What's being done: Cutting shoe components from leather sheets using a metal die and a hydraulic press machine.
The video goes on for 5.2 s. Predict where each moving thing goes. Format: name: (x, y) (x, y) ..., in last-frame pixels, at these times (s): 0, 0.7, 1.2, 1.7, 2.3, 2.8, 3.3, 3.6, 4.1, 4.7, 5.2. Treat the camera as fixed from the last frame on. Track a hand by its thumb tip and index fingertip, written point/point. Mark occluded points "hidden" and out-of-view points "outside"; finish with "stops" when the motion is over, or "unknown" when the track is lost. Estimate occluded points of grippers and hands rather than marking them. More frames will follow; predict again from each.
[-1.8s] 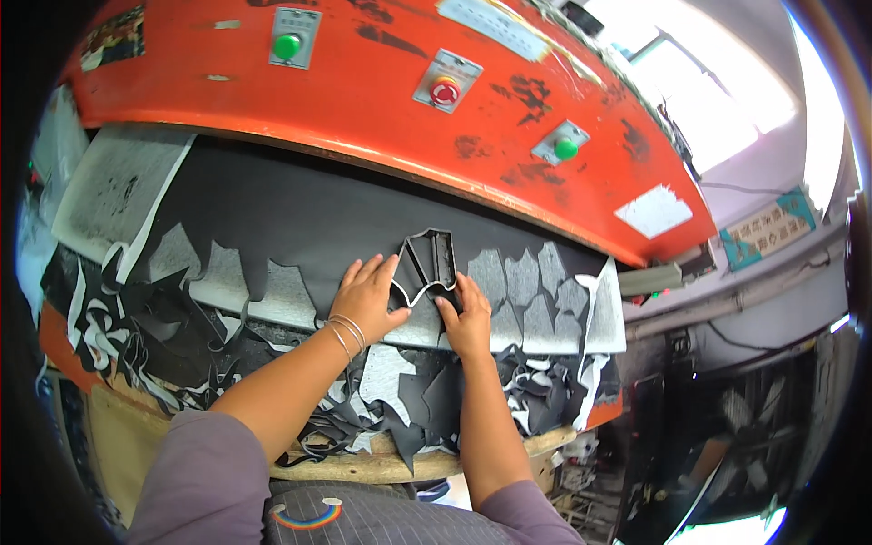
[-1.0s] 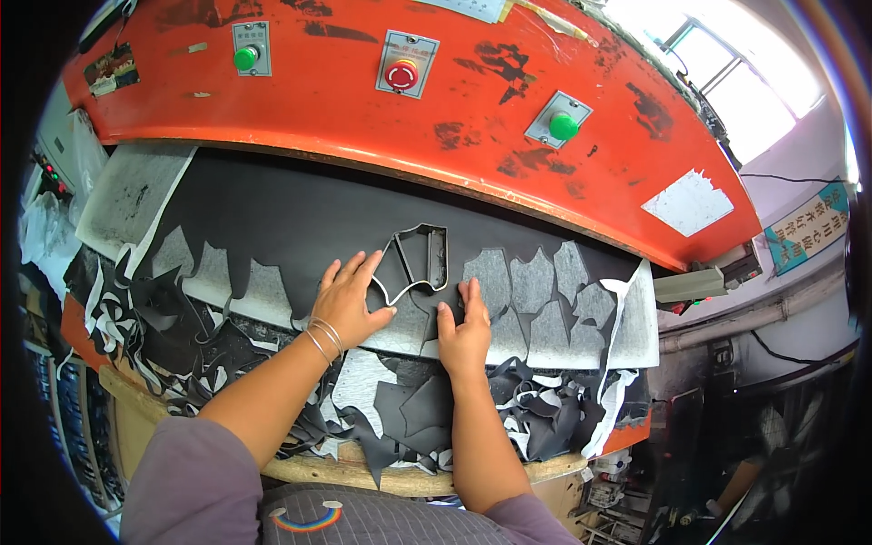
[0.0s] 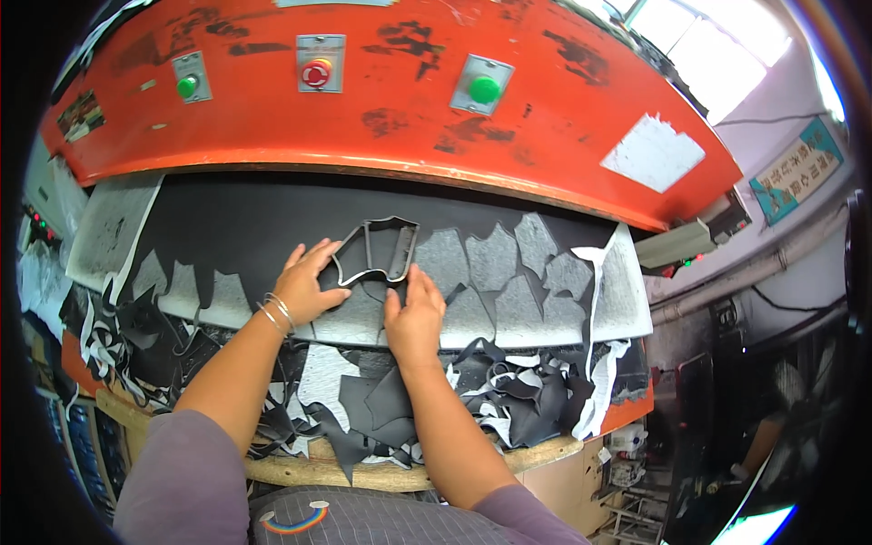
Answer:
metal cutting die: (377, 251) (383, 251) (382, 247) (371, 271) (371, 271) (371, 271) (371, 271) (371, 271) (371, 271) (386, 282) (361, 276)
left hand: (344, 296)/(337, 244) (345, 294)/(341, 240) (348, 291)/(342, 241) (347, 292)/(337, 243) (176, 208)/(170, 235) (389, 432)/(396, 384) (350, 470)/(365, 439) (348, 439)/(354, 404) (329, 287)/(330, 276) (360, 275)/(367, 279) (394, 424)/(395, 415)
right hand: (392, 293)/(417, 266) (393, 290)/(415, 268) (396, 289)/(418, 267) (403, 291)/(431, 266) (467, 214)/(481, 218) (364, 503)/(386, 466) (376, 514)/(380, 491) unknown

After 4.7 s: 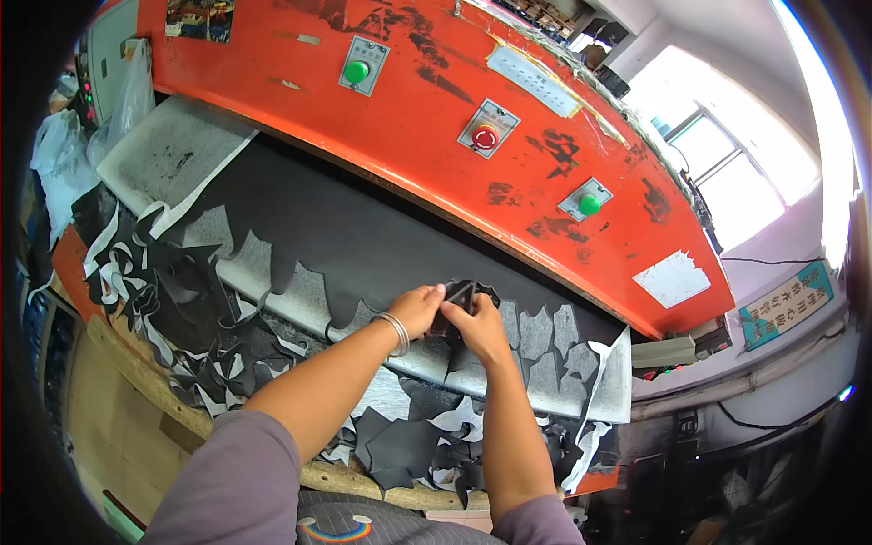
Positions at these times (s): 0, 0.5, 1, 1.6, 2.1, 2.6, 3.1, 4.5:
metal cutting die: (463, 302) (459, 293) (398, 283) (403, 280) (402, 282) (400, 285) (397, 284) (391, 284)
left hand: (444, 290)/(439, 294) (440, 427)/(436, 419) (377, 326)/(367, 288) (373, 334)/(365, 280) (375, 323)/(357, 261) (376, 332)/(354, 257) (370, 318)/(367, 260) (338, 298)/(365, 263)
right hand: (448, 306)/(466, 304) (444, 318)/(456, 290) (402, 300)/(410, 260) (428, 296)/(433, 264) (428, 294)/(430, 264) stops

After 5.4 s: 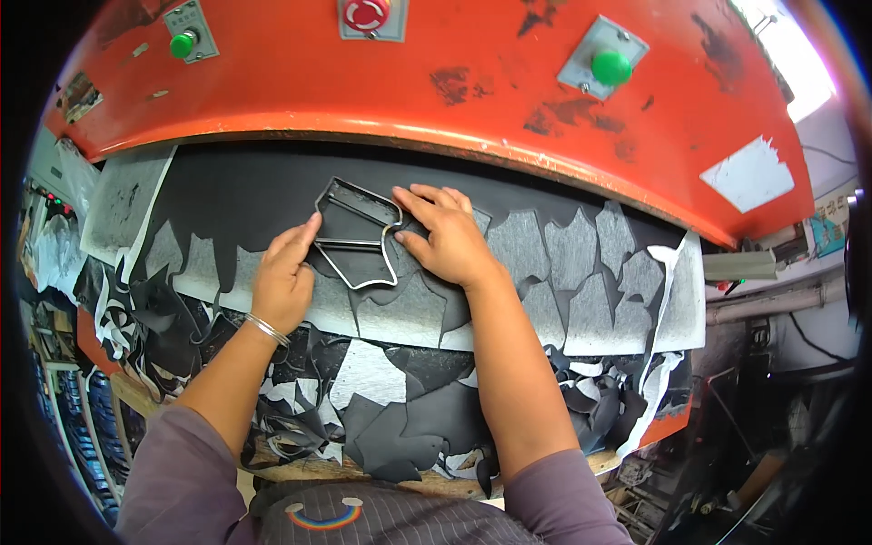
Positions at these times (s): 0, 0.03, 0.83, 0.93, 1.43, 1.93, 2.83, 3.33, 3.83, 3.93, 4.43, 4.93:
metal cutting die: (357, 233) (359, 232) (314, 310) hidden hidden hidden (330, 281) (388, 400) (432, 446) (444, 445) (267, 273) (284, 273)
cut black leather piece: hidden hidden hidden hidden hidden hidden hidden (367, 349) (405, 346) (426, 398) (394, 470) (394, 470)
left hand: (296, 267)/(314, 217) (298, 267)/(315, 217) (155, 224)/(176, 220) (92, 236)/(116, 235) (234, 378)/(234, 384) (343, 449)/(339, 438) (311, 356)/(324, 335) (376, 311)/(332, 255) (408, 336)/(391, 308) (416, 391)/(410, 366) (331, 432)/(333, 407) (288, 367)/(284, 347)
right hand: (403, 239)/(400, 193) (405, 238)/(401, 193) (737, 183)/(789, 173) (753, 208)/(806, 204) (545, 380)/(581, 353) (392, 490)/(420, 461) (320, 320)/(344, 284) (382, 384)/(373, 366) (441, 424)/(436, 412) (445, 422)/(443, 412) (258, 298)/(283, 287) (279, 269)/(283, 233)

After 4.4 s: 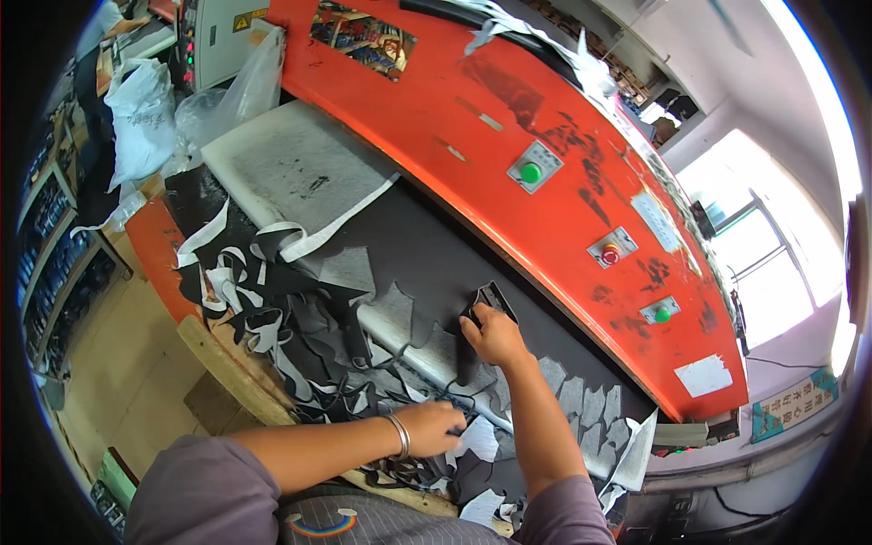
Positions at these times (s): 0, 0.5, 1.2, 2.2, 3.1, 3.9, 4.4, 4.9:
metal cutting die: (488, 311) (479, 321) (475, 321) (471, 314) (468, 316) (469, 319) (478, 310) (473, 317)
left hand: (460, 449)/(461, 431) (450, 383)/(452, 368) (457, 383)/(456, 361) (424, 321)/(433, 306) (422, 325)/(433, 309) (425, 323)/(434, 301) (421, 311)/(423, 279) (429, 320)/(437, 284)
right hand: (465, 324)/(478, 327) (490, 314)/(499, 298) (500, 340)/(502, 310) (489, 332)/(499, 307) (486, 335)/(495, 310) (471, 310)/(457, 292) (495, 291)/(495, 286) (495, 324)/(498, 330)

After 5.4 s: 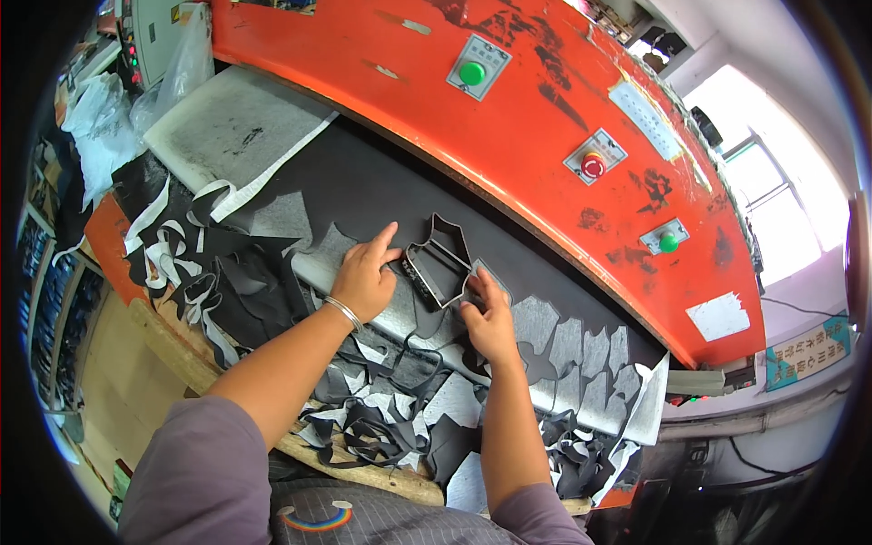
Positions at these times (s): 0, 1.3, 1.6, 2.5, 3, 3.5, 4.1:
metal cutting die: (437, 262) (437, 261) (427, 258) (438, 261) (440, 259) (454, 222) hidden
left hand: (379, 270)/(390, 225) (373, 274)/(388, 226) (363, 272)/(376, 222) (382, 280)/(394, 231) (385, 280)/(394, 234) (450, 140)/(443, 148) (411, 417)/(382, 426)
right hand: (463, 301)/(479, 270) (454, 318)/(480, 272) (448, 314)/(477, 268) (455, 322)/(481, 272) (462, 315)/(494, 272) (696, 270)/(709, 279) (444, 458)/(458, 411)

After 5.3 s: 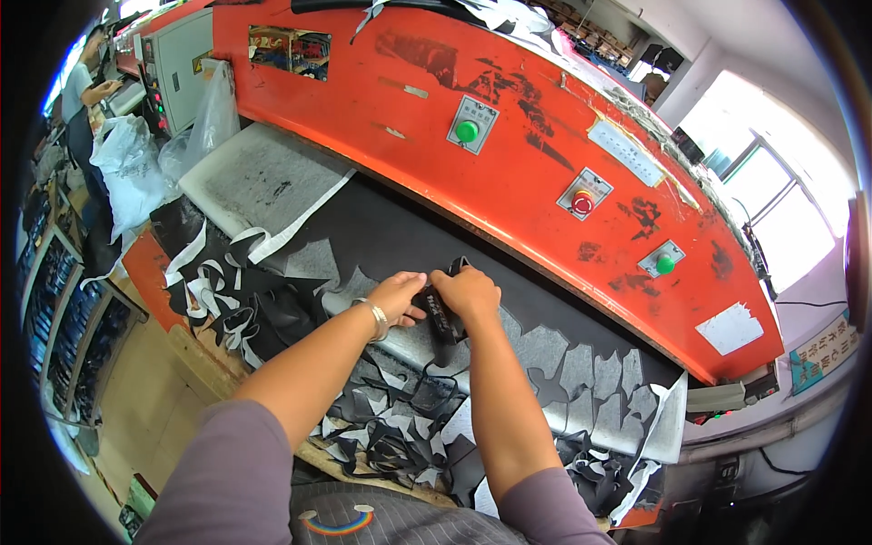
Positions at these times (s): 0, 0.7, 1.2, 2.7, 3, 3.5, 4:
metal cutting die: (444, 302) (467, 289) (416, 261) (419, 264) (410, 261) hidden hidden
left hand: (426, 274)/(426, 279) (447, 406)/(430, 401) (396, 343)/(394, 317) (388, 328)/(388, 296) (378, 278)/(375, 259) (482, 202)/(461, 225) (371, 401)/(353, 408)
right hand: (446, 276)/(465, 283) (476, 313)/(471, 309) (430, 301)/(421, 295) (434, 294)/(454, 264) (572, 276)/(597, 264) (690, 287)/(706, 301) (396, 465)/(420, 436)

